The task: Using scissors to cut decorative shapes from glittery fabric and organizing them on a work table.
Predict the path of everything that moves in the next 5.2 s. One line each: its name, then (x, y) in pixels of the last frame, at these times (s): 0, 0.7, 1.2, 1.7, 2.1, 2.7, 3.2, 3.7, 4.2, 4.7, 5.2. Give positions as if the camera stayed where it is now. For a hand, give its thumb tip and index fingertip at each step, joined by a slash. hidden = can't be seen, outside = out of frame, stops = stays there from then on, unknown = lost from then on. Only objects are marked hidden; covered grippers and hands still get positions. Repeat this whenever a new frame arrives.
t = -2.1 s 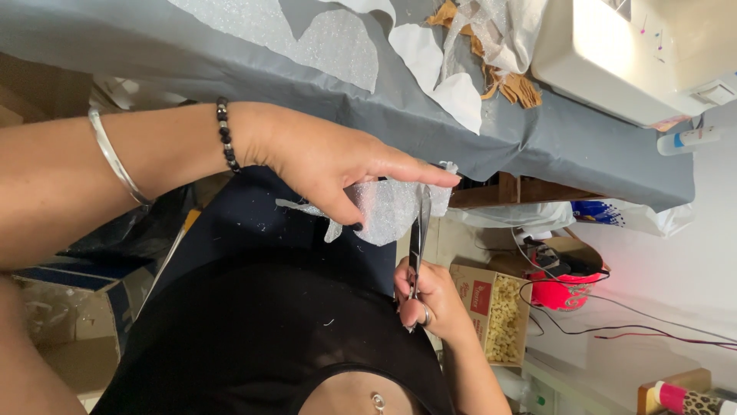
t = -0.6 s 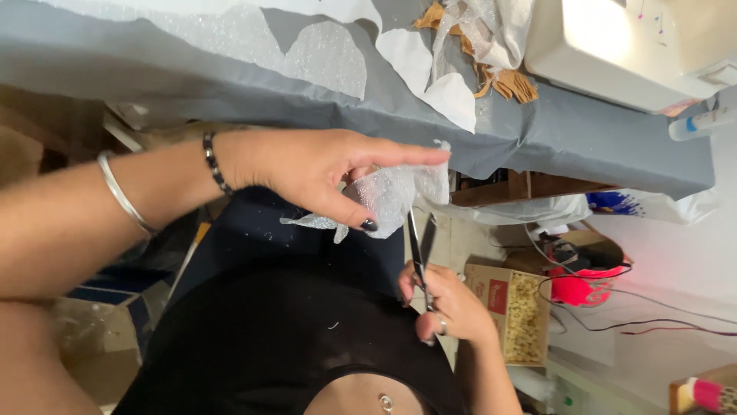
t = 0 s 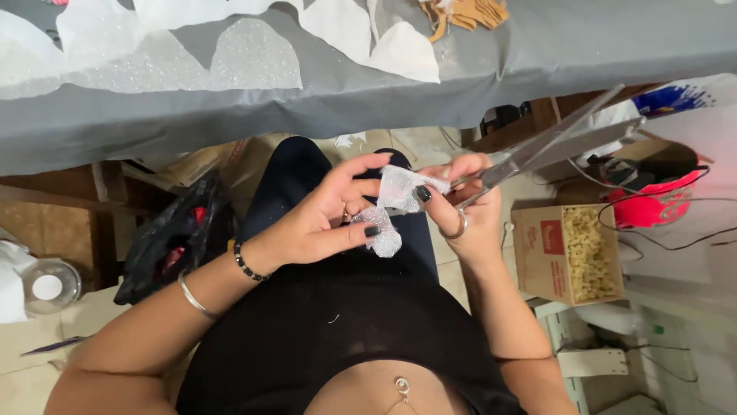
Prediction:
large metal scissors: (497, 174) (477, 137) (468, 122) (467, 136) (460, 210) (448, 223) (457, 219) (448, 216) (444, 207) (438, 204) (434, 200)
glittery white fabric piece: (394, 202) (401, 189) (411, 194) (420, 177) (419, 154) (468, 152) (468, 146) (461, 153) (453, 153) (445, 150) (438, 152)
left hand: (372, 237)/(383, 155) (389, 197)/(372, 167) (388, 207)/(403, 208) (402, 200)/(415, 182) (411, 176)/(421, 148) (454, 172)/(471, 141) (450, 168)/(473, 137) (448, 175)/(467, 142) (446, 181)/(456, 144) (438, 186)/(451, 150) (427, 178)/(440, 140)
right hand: (416, 191)/(447, 177) (412, 185)/(423, 162) (416, 180)/(426, 159) (433, 163)/(444, 151) (458, 274)/(436, 245) (461, 290)/(436, 268) (471, 290)/(447, 268) (451, 282)/(427, 256) (434, 259)/(420, 244) (428, 253)/(419, 248) (417, 258)/(417, 253)

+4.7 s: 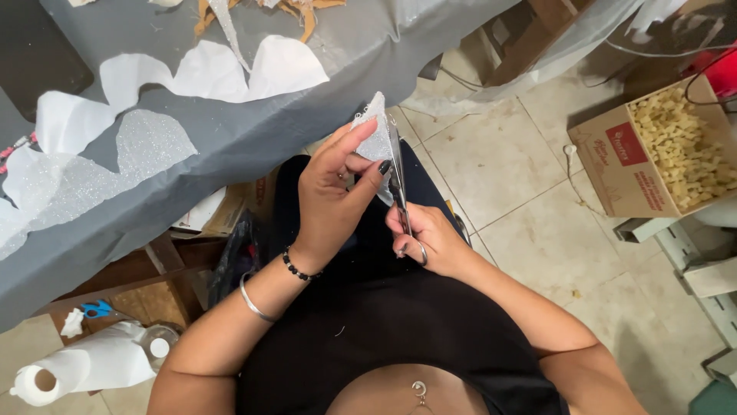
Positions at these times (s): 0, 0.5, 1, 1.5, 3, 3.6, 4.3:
large metal scissors: (398, 190) (394, 187) (390, 189) (383, 189) (384, 193) (374, 198) (405, 149)
glittery white fabric piece: (374, 136) (364, 143) (348, 152) (344, 170) (299, 192) (306, 206) (345, 201)
left hand: (384, 175)/(378, 134) (367, 173)/(359, 132) (353, 181)/(347, 142) (346, 200)/(345, 162) (290, 220)/(311, 175) (295, 236)/(320, 195) (329, 233)/(310, 158)
right hand: (396, 248)/(400, 239) (389, 256)/(400, 244) (389, 266)/(398, 246) (385, 270)/(386, 238) (388, 267)/(402, 243) (385, 277)/(394, 248) (361, 207)/(373, 202)

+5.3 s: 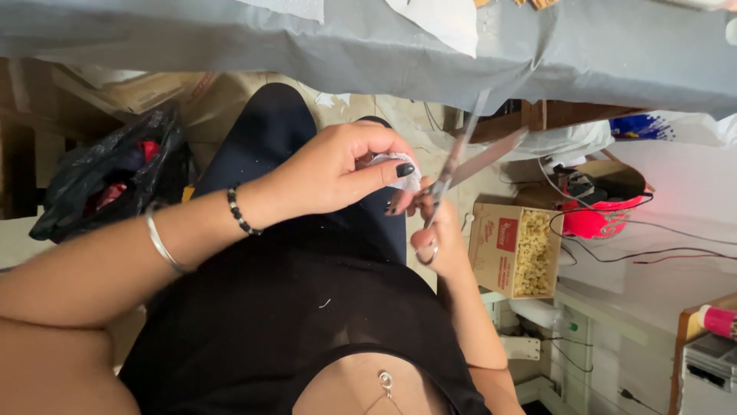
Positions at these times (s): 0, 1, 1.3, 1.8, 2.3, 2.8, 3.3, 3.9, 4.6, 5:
large metal scissors: (443, 182) (418, 192) (419, 187) (416, 183) (415, 181) (418, 184) (555, 91) outside stops
glittery white fabric piece: (398, 169) (405, 146) (403, 143) (399, 142) (398, 140) (398, 144) (405, 138) (316, 82) (287, 141) (342, 172)
left hand: (417, 177)/(430, 177) (415, 147)/(409, 122) (411, 143)/(410, 116) (408, 138)/(406, 109) (409, 135)/(407, 107) (411, 141)/(411, 105) (411, 142)/(425, 111) (311, 86)/(335, 46) (162, 85)/(167, 47) (310, 194)/(332, 137)
right hand: (422, 249)/(396, 208) (415, 256)/(399, 239) (414, 253)/(405, 241) (410, 250)/(407, 241) (407, 250)/(409, 241) (418, 260)/(404, 241) (498, 145)/(536, 114) (525, 11)/outside (345, 183)/(338, 172) (356, 162)/(339, 156)

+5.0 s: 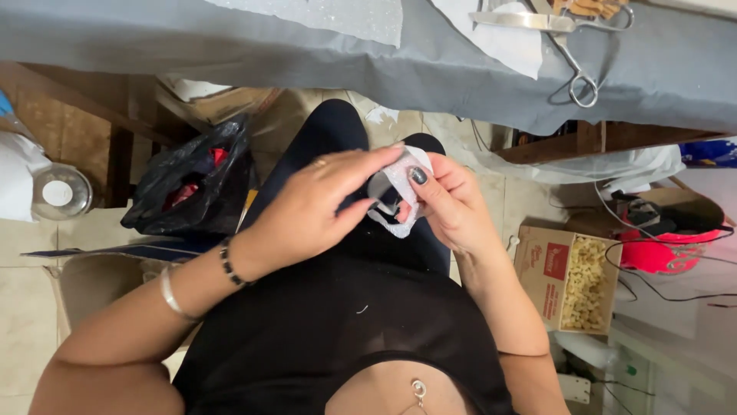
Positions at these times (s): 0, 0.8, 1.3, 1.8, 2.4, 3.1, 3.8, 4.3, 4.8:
glittery white fabric piece: (402, 184) (399, 157) (432, 142) (434, 166) (452, 183) (387, 20) (364, 10) (334, 30) (334, 30)
left hand: (372, 202)/(397, 152) (406, 183)/(416, 151) (407, 202)/(417, 169) (389, 169)/(417, 125) (338, 205)/(341, 192) outside (371, 49)/(380, 3) (398, 56)/(410, 14) outside
right hand: (415, 176)/(398, 170) (481, 166)/(466, 167) (488, 247)/(418, 158) (471, 189)/(447, 167) (539, 206)/(521, 179) (505, 33)/outside outside outside outside

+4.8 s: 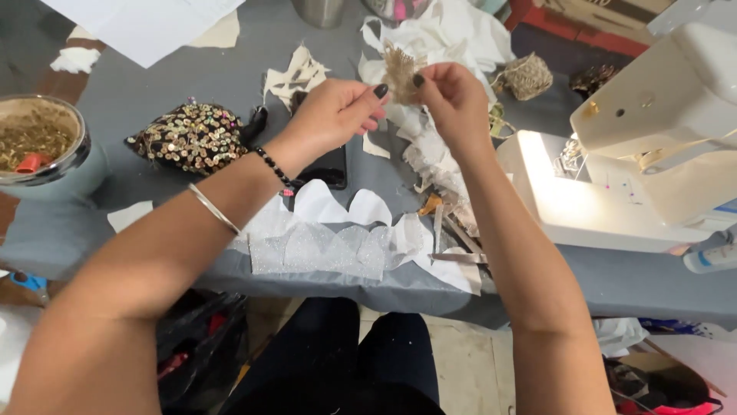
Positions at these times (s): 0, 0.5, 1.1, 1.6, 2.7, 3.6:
large metal scissors: (474, 257) (474, 257) (474, 257) (474, 257) (554, 270) (387, 162)
tan burlap scrap: (401, 75) (379, 97) (386, 105) (389, 123) (389, 143) (347, 74)
left hand: (384, 93)/(389, 113) (366, 111)/(379, 100) (365, 112)/(343, 90) (375, 126)/(390, 101) (385, 148)/(396, 128) (350, 97)/(349, 48)
right hand: (417, 76)/(419, 80) (411, 96)/(427, 49) (410, 78)/(406, 86) (446, 131)/(449, 102) (599, 320)/(590, 286) (369, 201)/(382, 188)

